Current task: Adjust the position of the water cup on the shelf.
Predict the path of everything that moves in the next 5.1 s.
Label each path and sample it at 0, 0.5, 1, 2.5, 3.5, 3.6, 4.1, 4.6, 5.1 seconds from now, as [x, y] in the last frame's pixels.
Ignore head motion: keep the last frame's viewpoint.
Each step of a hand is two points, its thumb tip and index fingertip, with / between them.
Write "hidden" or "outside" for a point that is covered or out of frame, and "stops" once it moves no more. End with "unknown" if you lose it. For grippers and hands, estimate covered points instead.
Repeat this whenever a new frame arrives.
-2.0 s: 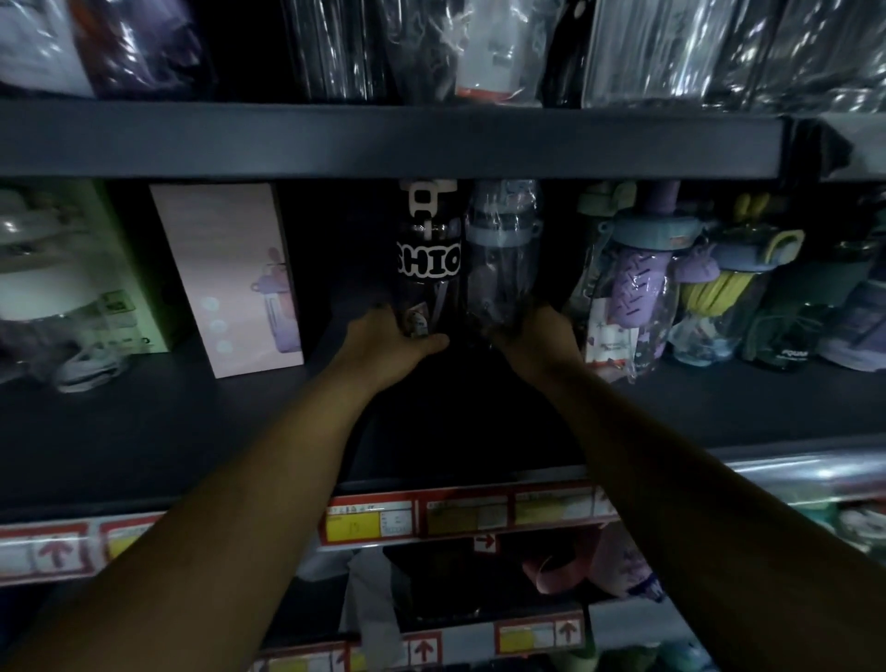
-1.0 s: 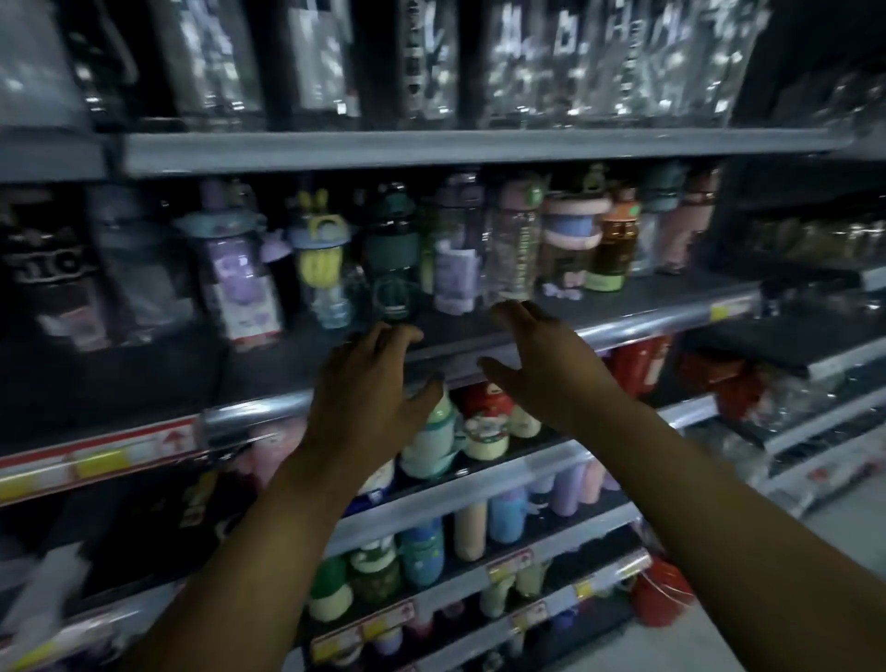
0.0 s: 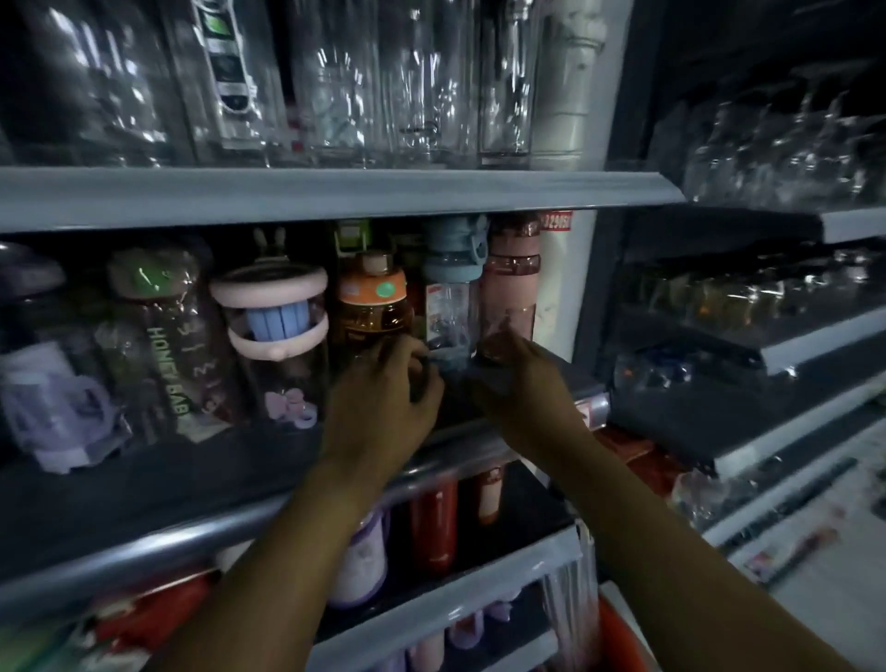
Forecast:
clear bottle with light blue lid: [453, 288] [453, 288] [453, 291] [413, 338] [328, 343] stops
left hand: [436, 374]/[427, 360] [426, 373]/[419, 368] [404, 356]/[355, 338] [455, 344]/[415, 315] [374, 360]/[317, 305] [374, 361]/[315, 304] [382, 353]/[325, 304] [389, 355]/[324, 305] [385, 356]/[320, 312]
right hand: [470, 386]/[476, 361] [456, 356]/[466, 327] [442, 352]/[459, 321] [483, 408]/[481, 386] [421, 346]/[419, 336] [418, 342]/[418, 330] [414, 320]/[425, 309] [419, 326]/[428, 312] [420, 331]/[437, 317]

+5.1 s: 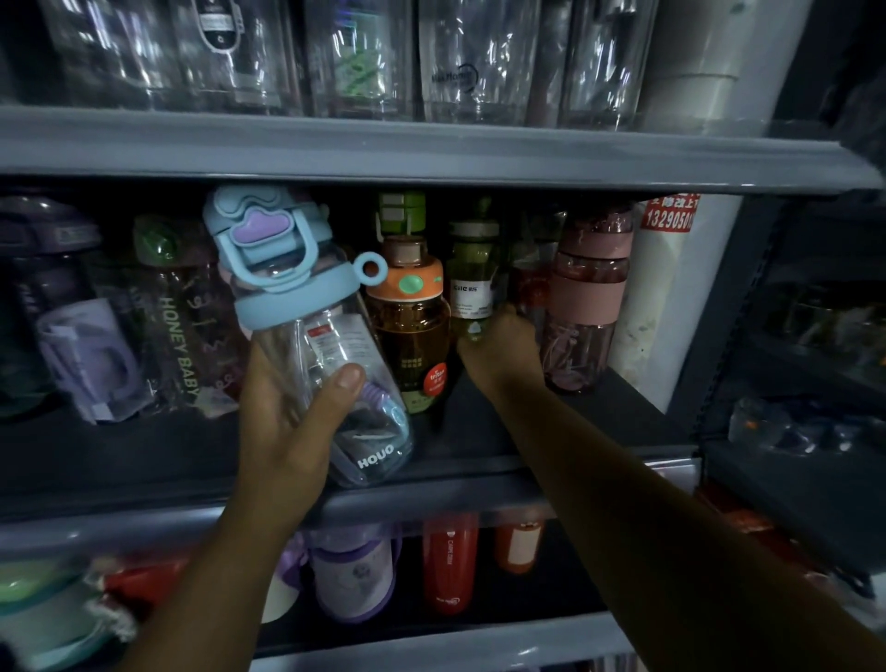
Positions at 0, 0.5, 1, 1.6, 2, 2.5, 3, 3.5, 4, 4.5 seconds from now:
clear bottle with light blue lid: [312, 334] [312, 334] [331, 336] [465, 339] [440, 334] [434, 333] [443, 335] [445, 335] [442, 336] [450, 336]
pink bottle with pink sleeve: [587, 298] [587, 298] [587, 298] [587, 296] [573, 300] [509, 303] [512, 305] [513, 305] [512, 306] [518, 304]
green bottle with red and white label: [473, 283] [475, 286] [475, 285] [489, 285] [503, 284] hidden hidden hidden hidden hidden
left hand: [362, 364]/[317, 298] [361, 362]/[313, 295] [370, 370]/[338, 300] [493, 365]/[472, 300] [478, 360]/[435, 285] [472, 359]/[428, 289] [479, 360]/[437, 290] [481, 360]/[438, 291] [478, 357]/[436, 293] [486, 356]/[449, 295]
right hand: [467, 334]/[491, 321] [466, 332]/[486, 325] [455, 347]/[474, 332] [560, 327]/[628, 296] [555, 339]/[577, 315] [486, 352]/[508, 312] [467, 363]/[521, 300] [466, 363]/[516, 303] [473, 366]/[505, 319] [480, 373]/[496, 340]

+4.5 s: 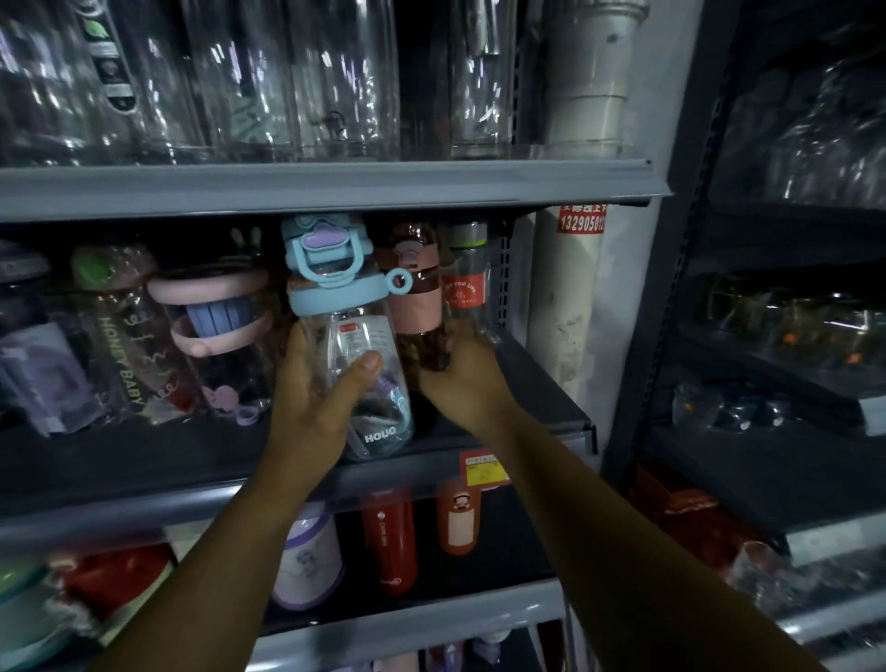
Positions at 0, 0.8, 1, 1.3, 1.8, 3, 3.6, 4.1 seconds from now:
clear bottle with light blue lid: [349, 337] [382, 327] [386, 323] [383, 325] [384, 325] [393, 325] [493, 324] [521, 303]
pink bottle with pink sleeve: [417, 306] [438, 299] stops
clear bottle with grey lid and red label: [467, 285] [464, 286] [464, 285] [480, 292] [474, 293] [471, 290] [517, 253] [517, 253]
left hand: [376, 352]/[351, 302] [420, 345]/[372, 309] [425, 344]/[374, 302] [420, 347]/[375, 304] [421, 346]/[374, 302] [428, 341]/[380, 300] [510, 334]/[478, 304] [442, 401]/[424, 408]
right hand: [399, 370]/[416, 340] [458, 318]/[472, 294] [450, 322]/[466, 295] [445, 326]/[481, 301] [460, 337]/[484, 302] [458, 337]/[472, 309] [501, 388]/[504, 332] [506, 353]/[518, 312]

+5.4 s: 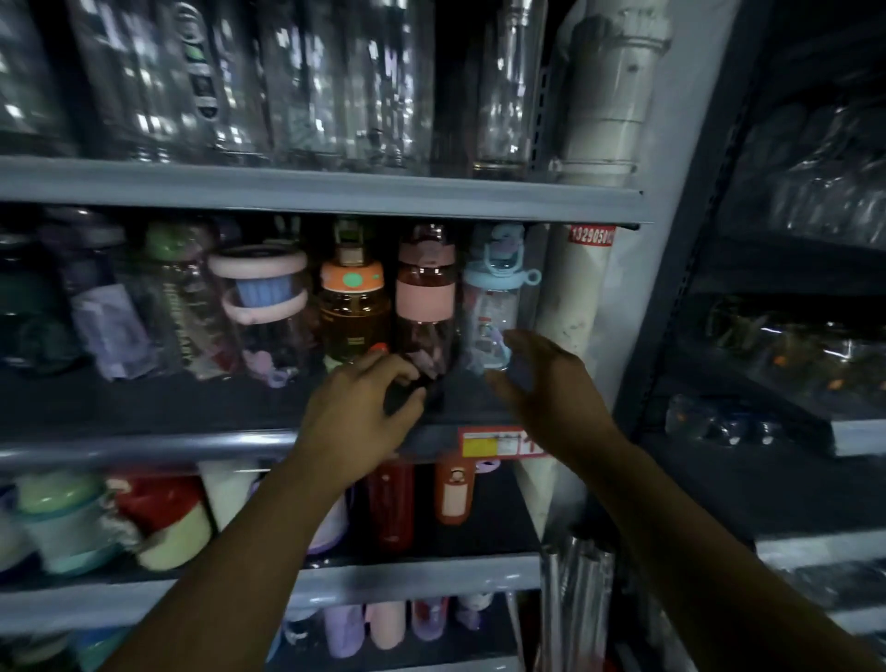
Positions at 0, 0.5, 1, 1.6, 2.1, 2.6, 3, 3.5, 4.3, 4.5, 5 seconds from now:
left hand: [419, 393]/[414, 384] outside outside outside outside outside outside outside outside outside outside
right hand: [489, 372]/[494, 343] outside/[40, 447] outside outside outside outside outside outside outside outside outside

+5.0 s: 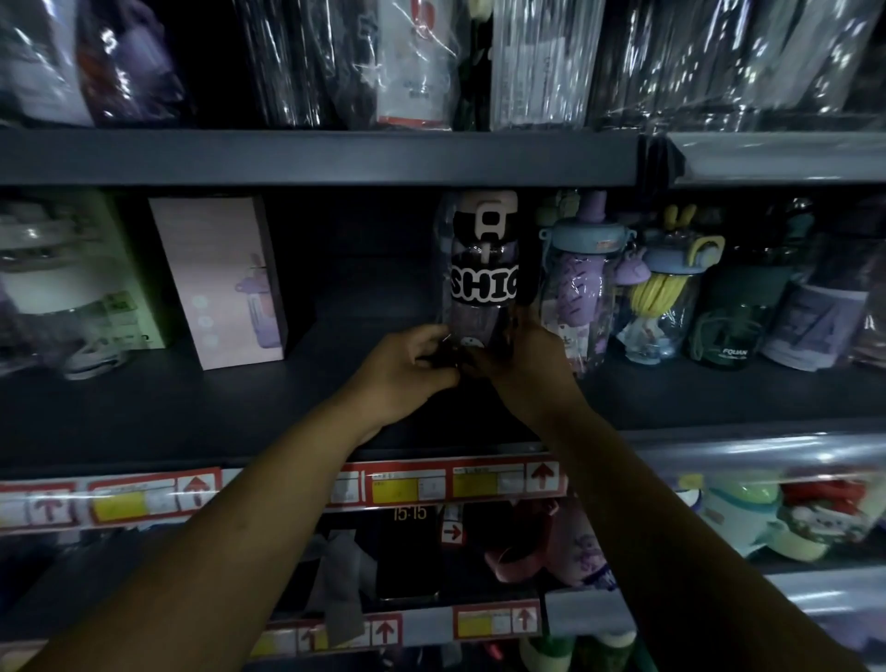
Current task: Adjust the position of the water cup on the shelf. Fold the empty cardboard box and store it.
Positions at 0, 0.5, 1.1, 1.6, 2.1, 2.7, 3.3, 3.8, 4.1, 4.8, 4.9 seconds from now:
black bottle with white lettering: [483, 281] [482, 305] [482, 305] hidden hidden hidden hidden hidden hidden hidden hidden
left hand: [455, 378]/[454, 327] [492, 379]/[487, 356] outside outside outside unknown
right hand: [465, 343]/[494, 311] [495, 367]/[500, 351] outside outside unknown

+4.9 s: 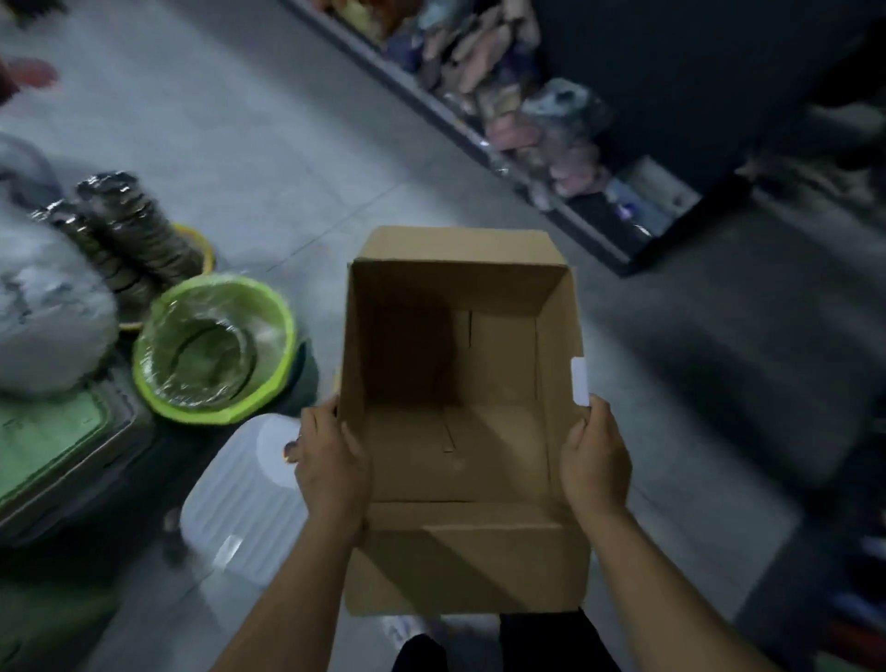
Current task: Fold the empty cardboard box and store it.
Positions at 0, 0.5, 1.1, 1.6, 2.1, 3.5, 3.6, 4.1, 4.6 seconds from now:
empty cardboard box: [465, 413] [576, 393] [566, 404] [572, 412] [575, 417] [576, 419] [574, 422] [553, 456] [551, 465]
left hand: [342, 425]/[338, 406] [518, 367]/[515, 352] [523, 385]/[523, 372] [532, 411]/[532, 387] [539, 472]/[541, 447] [540, 451]/[545, 436] [535, 451]/[541, 439] [509, 492]/[516, 482] [545, 445]/[547, 429]
right hand: [589, 423]/[591, 403] [683, 420]/[689, 407] [616, 441]/[625, 436] [606, 445]/[631, 440] [558, 487]/[565, 469] [573, 469]/[579, 455] [573, 470]/[575, 458] [550, 510]/[552, 497] [573, 460]/[579, 445]

